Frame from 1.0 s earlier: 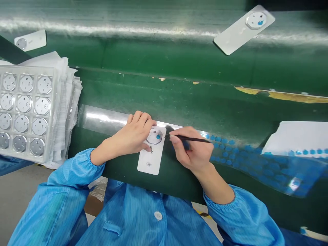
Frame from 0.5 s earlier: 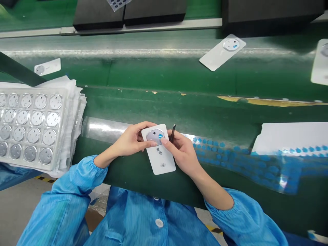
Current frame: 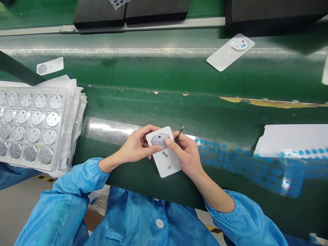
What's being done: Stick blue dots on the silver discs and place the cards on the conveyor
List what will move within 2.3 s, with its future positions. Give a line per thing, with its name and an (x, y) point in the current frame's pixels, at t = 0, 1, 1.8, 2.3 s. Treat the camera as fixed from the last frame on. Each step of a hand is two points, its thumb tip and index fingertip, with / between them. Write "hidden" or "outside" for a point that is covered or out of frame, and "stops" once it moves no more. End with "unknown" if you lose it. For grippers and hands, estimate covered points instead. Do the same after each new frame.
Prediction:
white card with silver disc: (164, 152) (154, 151) (135, 137) (140, 126)
black tweezers: (178, 136) (170, 152) (159, 151) (167, 138)
left hand: (166, 150)/(163, 135) (159, 138)/(155, 136) (136, 117)/(134, 117) (132, 112)/(134, 107)
right hand: (165, 138)/(168, 145) (158, 149)/(155, 146) (148, 154)/(154, 158) (159, 139)/(159, 145)

